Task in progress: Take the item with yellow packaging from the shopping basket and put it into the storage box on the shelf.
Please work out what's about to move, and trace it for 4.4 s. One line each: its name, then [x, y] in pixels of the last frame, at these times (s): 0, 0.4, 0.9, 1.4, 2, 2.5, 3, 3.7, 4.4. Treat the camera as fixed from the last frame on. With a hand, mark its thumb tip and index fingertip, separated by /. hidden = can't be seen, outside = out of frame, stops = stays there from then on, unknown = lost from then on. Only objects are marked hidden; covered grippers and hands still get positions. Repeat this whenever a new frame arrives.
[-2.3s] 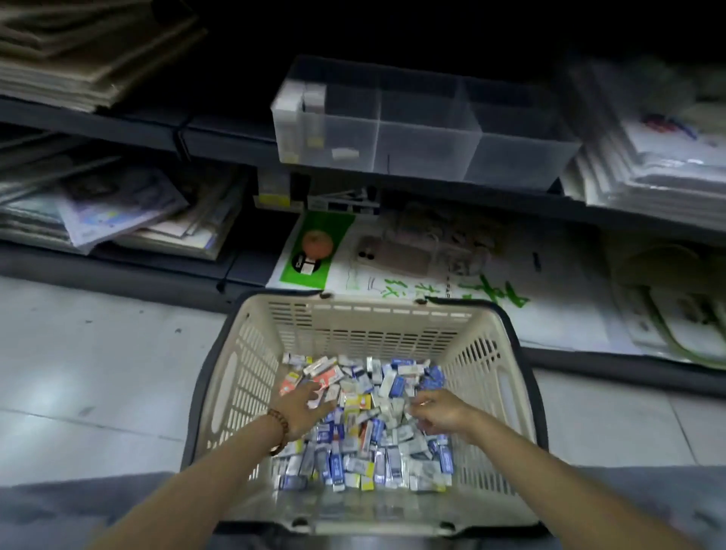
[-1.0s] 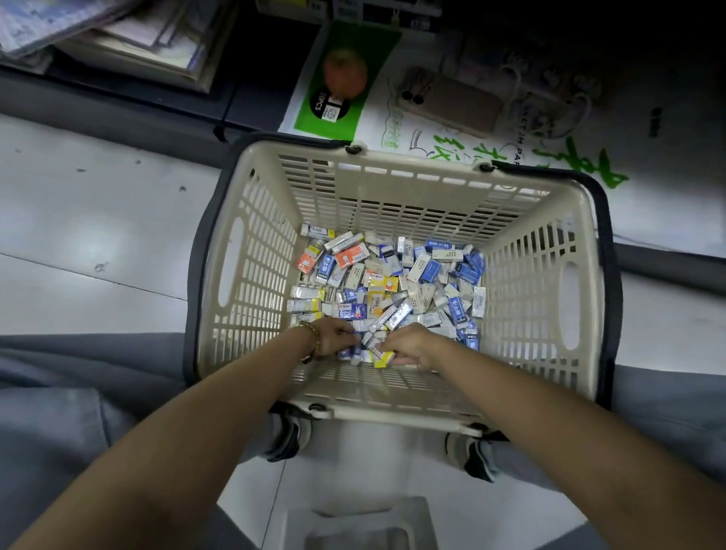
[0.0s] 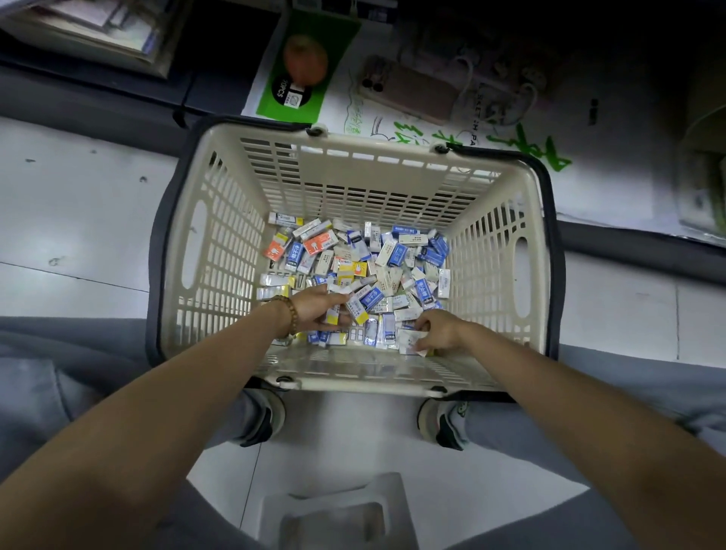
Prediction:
white eraser with yellow end: [332, 315] [333, 317] [332, 316] [337, 309] [347, 91] [381, 29] outside outside outside
white eraser with yellow end: [357, 308] [357, 308] [357, 308] [347, 303] [358, 88] [395, 29] outside outside outside
white eraser with yellow end: hidden hidden hidden hidden [516, 68] [410, 33] [391, 4] outside outside
left hand: [351, 297]/[346, 302] [353, 301]/[352, 311] [352, 298]/[352, 305] [354, 286]/[346, 290] [392, 81]/[399, 83] outside/[448, 18] outside/[447, 4] outside outside
right hand: [411, 347]/[417, 326] [403, 338]/[425, 329] [411, 349]/[421, 351] [412, 360]/[413, 349] [532, 80]/[490, 72] [412, 57]/[424, 34] outside outside outside

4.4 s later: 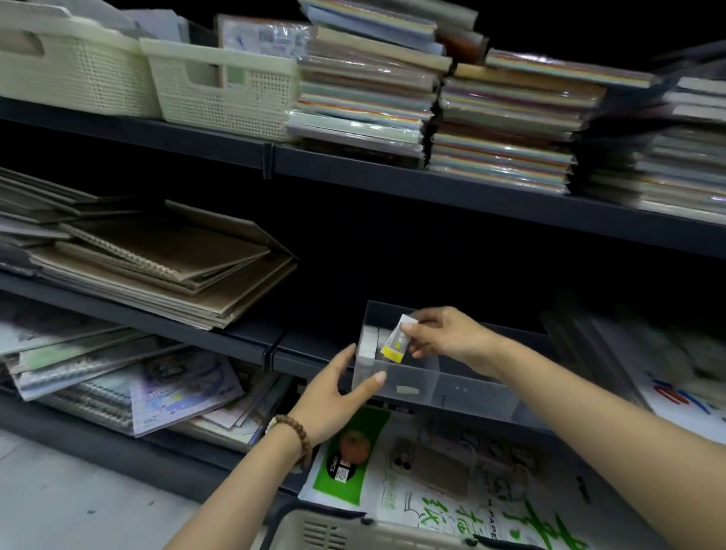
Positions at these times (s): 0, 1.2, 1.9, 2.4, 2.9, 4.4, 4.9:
white eraser with yellow end: [397, 338] [387, 354] [381, 368] stops
white eraser with yellow end: [398, 339] [387, 359] [380, 373] stops
white eraser with yellow end: [400, 339] [388, 350] [382, 361] stops
left hand: [384, 376]/[362, 339] [393, 386]/[373, 345] [376, 505]/[354, 453] outside outside outside outside
right hand: [401, 326]/[397, 327] [380, 346]/[391, 357] [455, 437]/[448, 424] outside outside outside outside

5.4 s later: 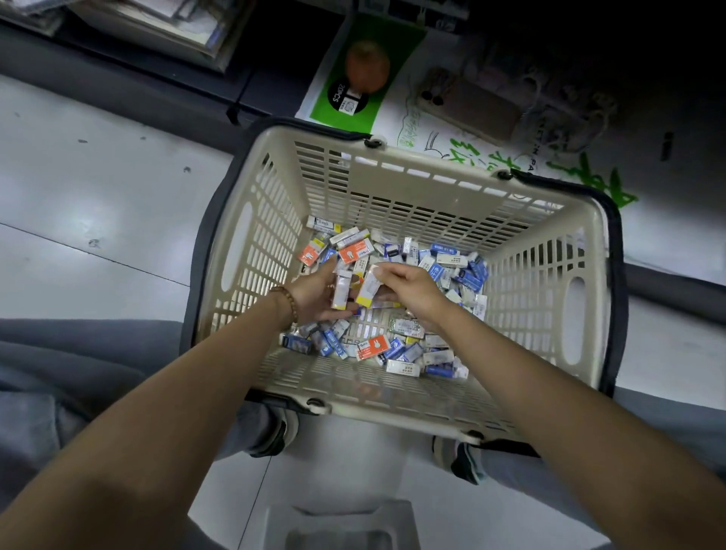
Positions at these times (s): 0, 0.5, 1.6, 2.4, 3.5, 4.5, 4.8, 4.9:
white eraser with yellow end: [341, 290] [330, 288] [403, 75] outside hidden outside outside outside
white eraser with yellow end: [369, 286] [331, 290] [409, 79] outside hidden outside outside outside
white eraser with yellow end: [384, 303] [383, 303] [534, 102] outside hidden outside outside outside
left hand: [342, 256]/[361, 283] [346, 285]/[340, 287] [435, 51]/[435, 60] outside unknown
right hand: [374, 272]/[370, 267] [383, 312]/[386, 297] [555, 63]/[550, 73] outside unknown

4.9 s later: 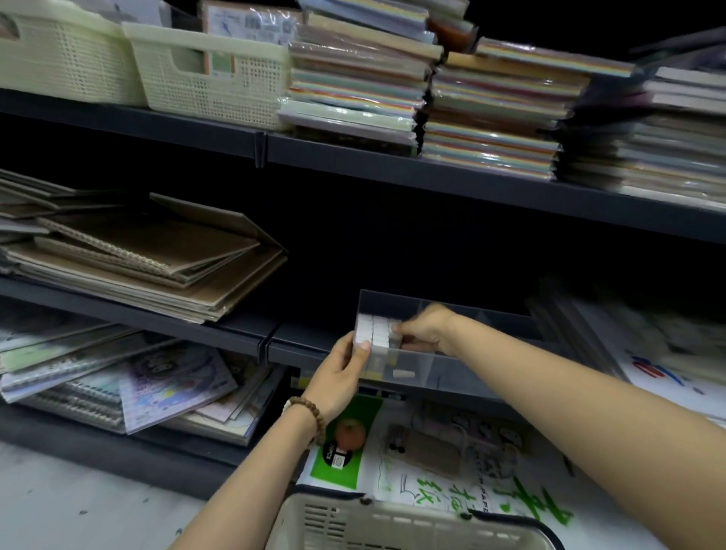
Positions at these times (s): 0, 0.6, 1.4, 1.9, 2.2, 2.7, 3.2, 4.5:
white eraser with yellow end: hidden outside outside outside outside outside outside [381, 546]
white eraser with yellow end: hidden hidden hidden outside outside outside outside [383, 547]
left hand: [367, 340]/[362, 326] outside/[361, 542] outside outside outside outside outside [379, 528]/[380, 540]
right hand: [390, 329]/[400, 328] outside outside outside outside outside outside outside

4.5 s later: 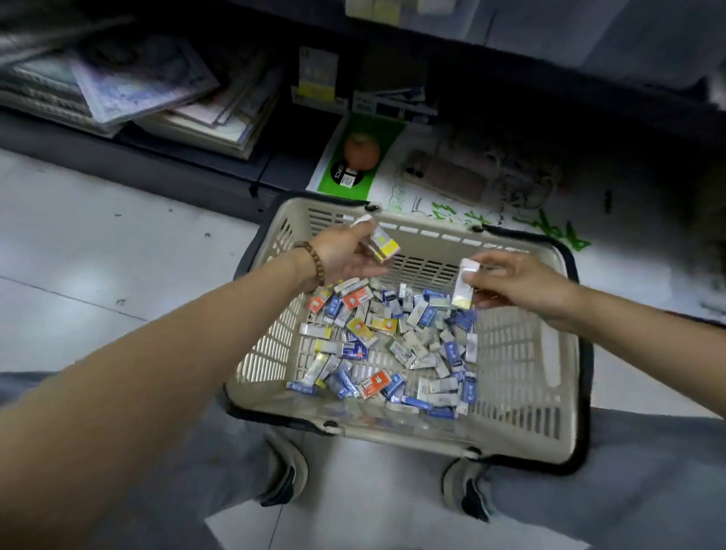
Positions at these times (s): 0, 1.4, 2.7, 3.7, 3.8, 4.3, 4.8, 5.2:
white eraser with yellow end: [380, 242] [503, 83] outside outside stops
white eraser with yellow end: [382, 243] [513, 95] outside outside stops
white eraser with yellow end: [464, 284] [532, 106] outside outside stops
left hand: [379, 225]/[381, 238] [523, 114]/[526, 72] outside [386, 45]/outside [378, 118]/[350, 51] [340, 305]/[326, 294] [331, 342]/[318, 334] [335, 352]/[324, 340]
right hand: [460, 276]/[458, 264] [555, 83]/[522, 66] outside outside outside [412, 321]/[410, 316] [384, 347]/[383, 343] [380, 351]/[377, 346]

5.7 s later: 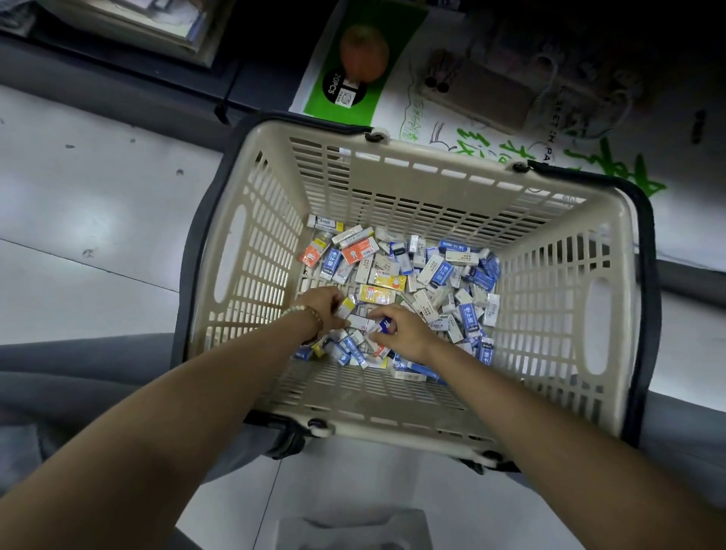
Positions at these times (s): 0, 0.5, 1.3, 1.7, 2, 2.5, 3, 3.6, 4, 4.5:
white eraser with yellow end: [345, 307] [337, 292] [294, 211] [317, 155] [382, 130] [490, 64] [448, 19] [627, 13] outside hidden
white eraser with yellow end: [362, 324] [353, 314] [319, 219] [372, 146] hidden hidden hidden hidden hidden hidden
white eraser with yellow end: hidden hidden [330, 331] [460, 229] [665, 98] [639, 24] outside [667, 31] outside hidden
left hand: [350, 318]/[338, 299] [351, 307]/[337, 297] [318, 212]/[320, 219] [351, 150]/[366, 151] [434, 102]/[444, 112] [567, 7]/[570, 8] outside [671, 20]/[631, 31] outside unknown
right hand: [370, 332]/[368, 313] [364, 335]/[364, 328] [324, 334]/[322, 324] [461, 227]/[438, 232] [671, 81]/outside outside outside outside outside unknown

